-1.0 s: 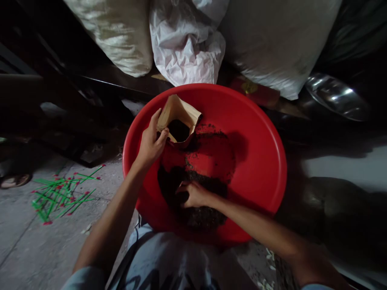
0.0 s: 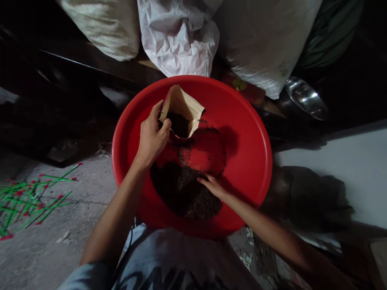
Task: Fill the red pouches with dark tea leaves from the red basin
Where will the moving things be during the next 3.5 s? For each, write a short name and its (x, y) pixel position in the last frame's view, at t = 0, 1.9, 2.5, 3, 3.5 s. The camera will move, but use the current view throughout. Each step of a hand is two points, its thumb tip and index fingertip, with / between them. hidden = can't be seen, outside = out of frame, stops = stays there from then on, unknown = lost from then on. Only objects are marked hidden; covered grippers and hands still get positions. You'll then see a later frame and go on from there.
left hand: (172, 116)/(169, 103) (165, 124)/(165, 102) (164, 129)/(163, 99) (168, 122)/(168, 98) (170, 117)/(166, 97)

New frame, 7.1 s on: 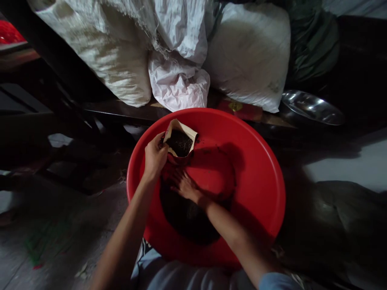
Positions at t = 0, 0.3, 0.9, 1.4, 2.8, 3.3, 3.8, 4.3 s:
red pouch with tan lining: (180, 142) (180, 142) (179, 142) (180, 144) (183, 161) (194, 170) (195, 174) (191, 177)
left hand: (166, 146)/(169, 132) (166, 147)/(170, 133) (166, 146)/(170, 134) (169, 144)/(169, 135) (159, 154)/(160, 161) (167, 157)/(170, 162) (181, 166)/(183, 162) (181, 167)/(183, 167)
right hand: (170, 188)/(168, 179) (167, 198)/(162, 192) (170, 220)/(163, 205) (181, 214)/(182, 208) (205, 166)/(202, 165) (214, 165)/(212, 166) (208, 168)/(212, 169) (195, 175)/(201, 168)

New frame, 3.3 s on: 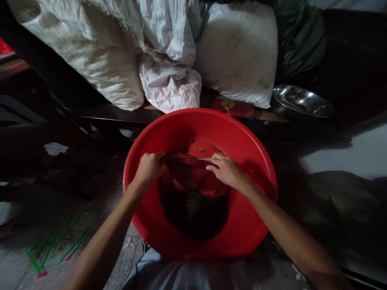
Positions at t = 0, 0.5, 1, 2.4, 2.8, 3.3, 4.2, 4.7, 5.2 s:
red pouch with tan lining: (188, 171) (190, 174) (185, 178) (194, 178) (189, 177) (195, 176) (195, 186) (188, 187) (188, 186)
left hand: (161, 160)/(165, 165) (176, 168)/(177, 164) (175, 169)/(178, 169) (184, 180)/(184, 160) (181, 176)/(184, 163) (177, 170)/(183, 163) (173, 180)/(177, 178) (178, 184)/(183, 188) (168, 189)/(174, 188)
right hand: (207, 165)/(205, 166) (203, 168)/(206, 169) (190, 176)/(195, 168) (214, 153)/(218, 143) (195, 177)/(189, 176) (200, 155)/(200, 157) (215, 179)/(217, 187) (198, 182)/(196, 182) (201, 181)/(201, 187)

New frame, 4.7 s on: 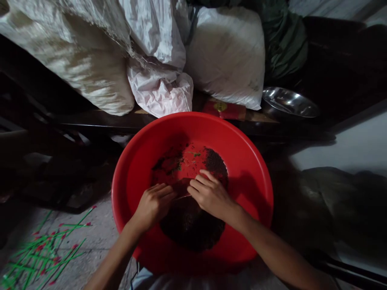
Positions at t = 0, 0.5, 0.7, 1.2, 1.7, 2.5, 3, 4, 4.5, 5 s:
red pouch with tan lining: (183, 197) (183, 196) (177, 197) (181, 197) (174, 195) (170, 194) (202, 176) (187, 190) (184, 196) (176, 190)
left hand: (171, 194)/(177, 198) (160, 200)/(167, 200) (166, 196)/(169, 197) (162, 197)/(169, 196) (154, 204)/(164, 204) (148, 200)/(154, 203) (180, 195)/(165, 161) (164, 191)/(169, 193) (167, 193)/(176, 196) (156, 196)/(162, 192)
right hand: (193, 190)/(190, 190) (196, 189)/(196, 195) (183, 197)/(183, 191) (171, 197)/(174, 198) (181, 197)/(188, 199) (183, 187)/(182, 188) (193, 196)/(196, 201) (217, 183)/(209, 182) (197, 185)/(196, 193) (189, 185)/(187, 186)

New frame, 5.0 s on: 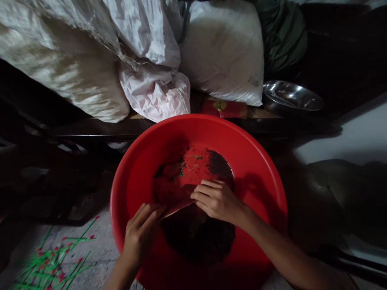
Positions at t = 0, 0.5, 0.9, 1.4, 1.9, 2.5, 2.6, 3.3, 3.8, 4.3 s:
red pouch with tan lining: (180, 204) (178, 203) (173, 213) (171, 214) (179, 213) (195, 213) (195, 211) (197, 203) (204, 205) (203, 206)
left hand: (160, 213)/(166, 208) (155, 213)/(162, 210) (158, 213)/(169, 214) (161, 215)/(169, 212) (164, 217)/(170, 214) (159, 224)/(165, 222) (160, 219)/(164, 218) (182, 209)/(181, 204) (196, 231)/(207, 225) (203, 233)/(207, 226)
right hand: (194, 197)/(192, 198) (193, 197)/(195, 202) (180, 206)/(179, 207) (170, 210)/(175, 212) (185, 208)/(183, 207) (226, 191)/(223, 192) (223, 191)/(224, 193) (223, 198)/(212, 198) (219, 228)/(206, 231) (207, 245)/(199, 250)

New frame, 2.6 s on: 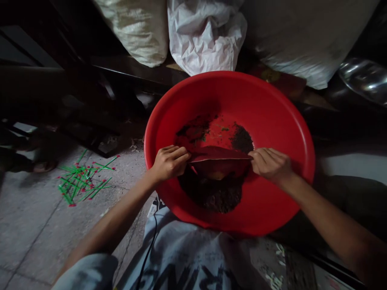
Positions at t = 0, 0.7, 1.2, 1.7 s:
red pouch with tan lining: (219, 161) (227, 152) (241, 149) (243, 148)
left hand: (187, 156)/(190, 157) (210, 154)/(210, 150) (228, 167)/(244, 163) (243, 164)/(249, 161)
right hand: (251, 154)/(249, 156) (256, 154)/(247, 149) (251, 171)/(238, 170) (239, 178)/(227, 181)

